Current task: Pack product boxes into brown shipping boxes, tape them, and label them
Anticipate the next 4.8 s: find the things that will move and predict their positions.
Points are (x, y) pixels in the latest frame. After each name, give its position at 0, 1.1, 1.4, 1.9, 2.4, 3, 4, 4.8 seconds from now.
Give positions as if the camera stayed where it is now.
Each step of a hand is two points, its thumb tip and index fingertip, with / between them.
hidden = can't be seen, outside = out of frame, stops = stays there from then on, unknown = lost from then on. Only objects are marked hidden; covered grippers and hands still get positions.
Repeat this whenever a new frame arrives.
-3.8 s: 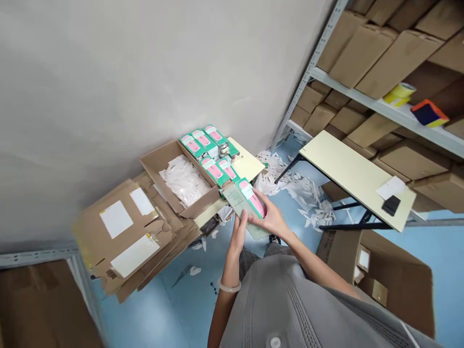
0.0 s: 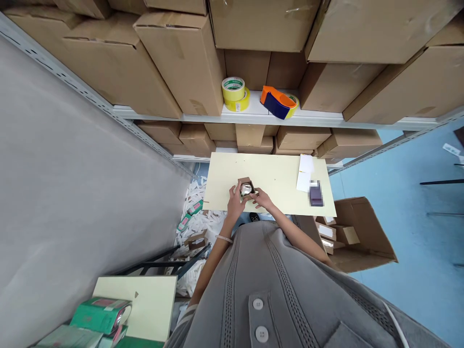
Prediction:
light green bottle: (246, 189) (246, 189) (243, 190) (245, 184) (251, 181) (248, 138) (266, 68) (237, 101)
left hand: (246, 199)/(240, 182) (248, 198)/(239, 180) (246, 196)/(239, 180) (250, 195)/(239, 181) (254, 191)/(245, 175) (260, 149)/(253, 141) (211, 93)/(236, 62) (247, 111)/(232, 95)
right hand: (249, 195)/(251, 191) (244, 197)/(242, 180) (243, 195)/(244, 182) (248, 188)/(250, 178) (259, 180)/(261, 175) (260, 163)/(268, 129) (297, 120)/(271, 112) (253, 148)/(257, 123)

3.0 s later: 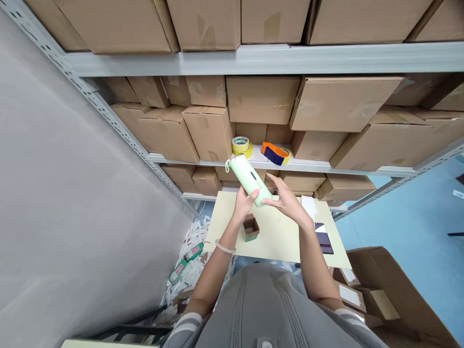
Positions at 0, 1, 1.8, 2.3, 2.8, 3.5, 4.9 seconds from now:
light green bottle: (250, 180) (259, 142) (242, 158) (259, 160) (243, 166) (237, 168) (267, 211)
left hand: (260, 189)/(255, 183) (227, 156)/(242, 138) (247, 164)/(239, 153) (236, 166)/(246, 154) (231, 172)/(245, 164) (251, 171)/(235, 157) (244, 230)/(240, 217)
right hand: (260, 200)/(265, 174) (281, 169)/(265, 164) (252, 187)/(256, 170) (275, 178)/(249, 181) (272, 178)/(240, 201) (275, 181)/(265, 200) (275, 208)/(281, 198)

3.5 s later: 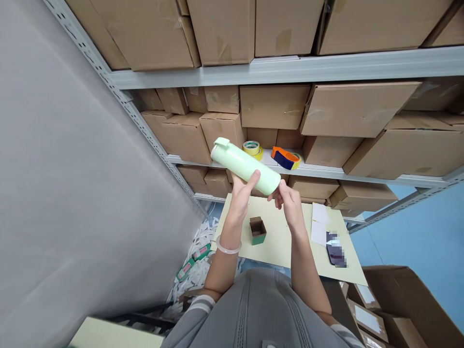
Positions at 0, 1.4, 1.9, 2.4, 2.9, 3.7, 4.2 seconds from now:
light green bottle: (246, 167) (274, 212) (263, 222) (256, 228) stops
left hand: (258, 170)/(244, 157) (251, 230)/(247, 218) (260, 239)/(255, 221) stops
right hand: (281, 181)/(272, 199) (282, 210)/(289, 200) (267, 219)/(270, 208) (256, 232)/(254, 220) (259, 229)/(255, 221) (266, 225)/(259, 219) (265, 224)/(259, 224)

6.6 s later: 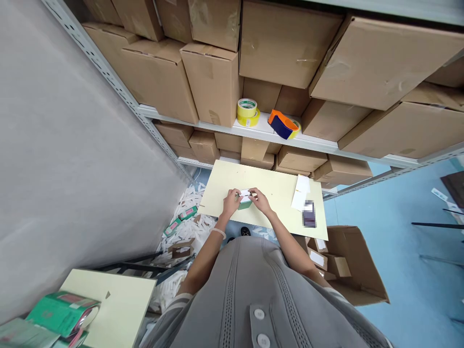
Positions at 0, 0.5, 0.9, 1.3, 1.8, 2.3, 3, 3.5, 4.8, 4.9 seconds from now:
green product box: (245, 199) (243, 199) (237, 189) (236, 186) stops
left hand: (241, 197)/(241, 195) (241, 194)/(237, 190) (234, 185)/(231, 182) (231, 182)/(227, 179) (157, 256)/(144, 256) outside unknown
right hand: (250, 197)/(248, 193) (247, 193)/(247, 189) (240, 183)/(239, 181) (238, 180)/(237, 178) (248, 172)/(248, 163) (149, 258)/(139, 241) outside outside outside outside

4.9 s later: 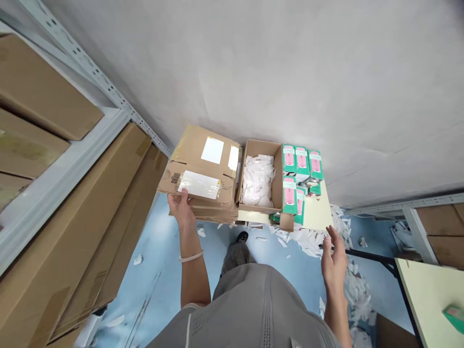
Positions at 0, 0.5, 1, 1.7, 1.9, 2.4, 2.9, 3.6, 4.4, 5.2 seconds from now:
brown shipping box with white labels: (203, 166) (305, 190) (442, 291) outside outside outside outside outside outside outside
left hand: (185, 188)/(180, 187) (281, 216)/(270, 208) (443, 296)/(407, 272) outside outside outside outside outside outside outside
right hand: (328, 239)/(328, 227) outside/(413, 329) outside outside outside outside outside outside outside outside

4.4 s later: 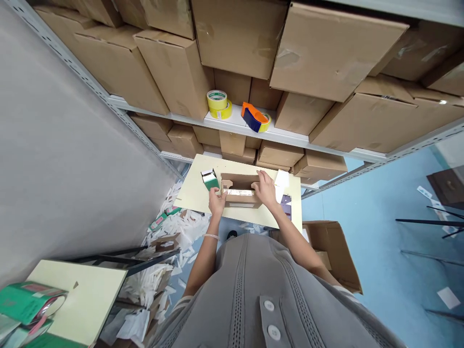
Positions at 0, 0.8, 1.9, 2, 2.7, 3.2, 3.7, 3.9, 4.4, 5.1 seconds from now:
orange and blue tape dispenser: (255, 118) (255, 118) (255, 118) (255, 118) (251, 117) (263, 170) (258, 183) (257, 183) (255, 185) (248, 182)
left hand: (225, 193)/(220, 190) (223, 192)/(218, 183) (250, 200)/(248, 187) (250, 200)/(248, 187) (250, 198)/(248, 185) (250, 198)/(248, 185) (244, 186)/(247, 185) (241, 179)/(244, 182) (244, 184)/(244, 183) (228, 177)/(224, 183)
right hand: (255, 184)/(256, 172) (247, 197)/(244, 187) (256, 179)/(255, 178) (255, 153)/(255, 152) (249, 124)/(253, 121) (273, 161)/(265, 170) (264, 172)/(268, 181) (264, 172)/(266, 182) (263, 175)/(265, 185) (256, 173)/(257, 184)

